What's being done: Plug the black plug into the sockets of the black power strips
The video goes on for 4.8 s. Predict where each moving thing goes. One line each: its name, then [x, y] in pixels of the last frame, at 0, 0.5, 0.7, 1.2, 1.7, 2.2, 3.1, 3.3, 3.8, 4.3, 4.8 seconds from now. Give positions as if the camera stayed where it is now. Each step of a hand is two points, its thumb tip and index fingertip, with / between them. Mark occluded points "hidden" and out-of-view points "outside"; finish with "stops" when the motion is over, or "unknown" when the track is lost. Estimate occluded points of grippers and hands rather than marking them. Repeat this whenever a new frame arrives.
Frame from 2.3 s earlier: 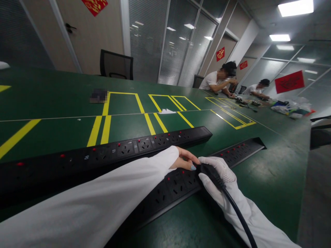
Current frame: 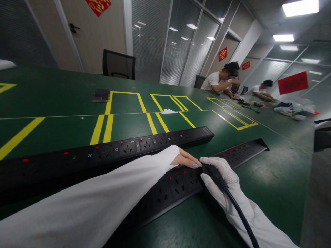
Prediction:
left hand: [199, 166]/[198, 162] [199, 166]/[198, 162] [200, 167]/[200, 162] [199, 167]/[199, 162] [201, 169]/[196, 163] [202, 165]/[195, 162] [202, 165]/[195, 163] [203, 166]/[194, 163] [203, 163]/[191, 162] [203, 163]/[190, 162] [203, 156]/[190, 163]

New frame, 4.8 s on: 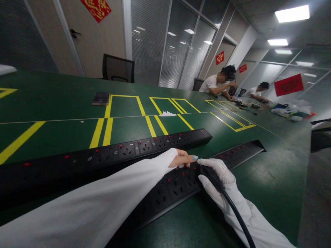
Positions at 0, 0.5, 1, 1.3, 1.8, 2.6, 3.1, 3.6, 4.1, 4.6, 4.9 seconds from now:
black plug with cable: [209, 174] [219, 172] [231, 160] [225, 170] [223, 167] [221, 166] [222, 171] [221, 170] stops
left hand: [200, 157]/[187, 165] [198, 155]/[186, 163] [197, 159]/[193, 166] [196, 159]/[195, 164] [193, 163]/[195, 164] [196, 166]/[197, 164] [197, 173]/[205, 161] [199, 179]/[206, 161] [201, 167]/[205, 161] stops
right hand: [202, 174]/[200, 161] [212, 172]/[213, 158] [224, 159]/[222, 149] [217, 169]/[214, 156] [214, 169]/[213, 157] [214, 166]/[211, 155] [213, 171]/[212, 157] [215, 173]/[215, 156] [216, 172]/[217, 156] [217, 173]/[218, 156] [213, 170]/[213, 159]

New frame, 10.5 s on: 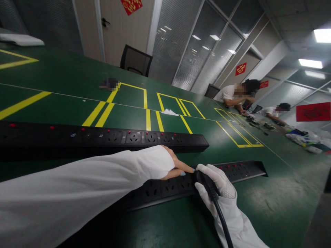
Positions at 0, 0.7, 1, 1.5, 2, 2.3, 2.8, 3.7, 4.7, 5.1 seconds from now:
black plug with cable: [204, 180] [205, 180] [204, 180] [205, 180] [205, 179] [206, 179] [205, 181] [204, 180] [205, 177] [247, 161]
left hand: [182, 170]/[194, 168] [182, 170]/[193, 168] [183, 171]/[194, 168] [184, 172]/[194, 169] [184, 171]/[194, 168] [183, 170]/[194, 168] [182, 172]/[194, 169] [182, 171]/[194, 170] [183, 171]/[194, 168] [179, 171]/[207, 164]
right hand: [199, 180]/[201, 166] [200, 181]/[201, 167] [200, 181]/[201, 166] [200, 181]/[201, 167] [200, 181]/[202, 167] [200, 181]/[202, 167] [200, 181]/[203, 167] [204, 180]/[216, 171] [205, 179]/[208, 172] [252, 165]/[261, 157]

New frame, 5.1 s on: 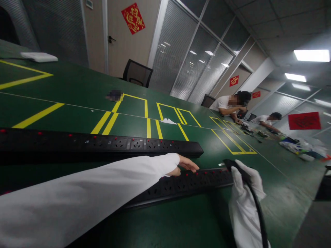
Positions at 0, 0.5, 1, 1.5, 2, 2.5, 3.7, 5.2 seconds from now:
black plug with cable: [232, 165] [215, 178] [213, 180] [208, 181] stops
left hand: [176, 174]/[199, 168] [183, 177]/[197, 170] [182, 175]/[196, 170] [182, 175]/[198, 171] [188, 176]/[201, 171] [190, 176]/[197, 171] [190, 177]/[196, 172] [185, 180]/[198, 172]
right hand: [236, 168]/[242, 161] [213, 177]/[215, 170] [209, 179]/[213, 173] [204, 179]/[207, 173] [204, 178]/[207, 172] [204, 178]/[207, 172] [206, 178]/[205, 170] [206, 177]/[204, 170]

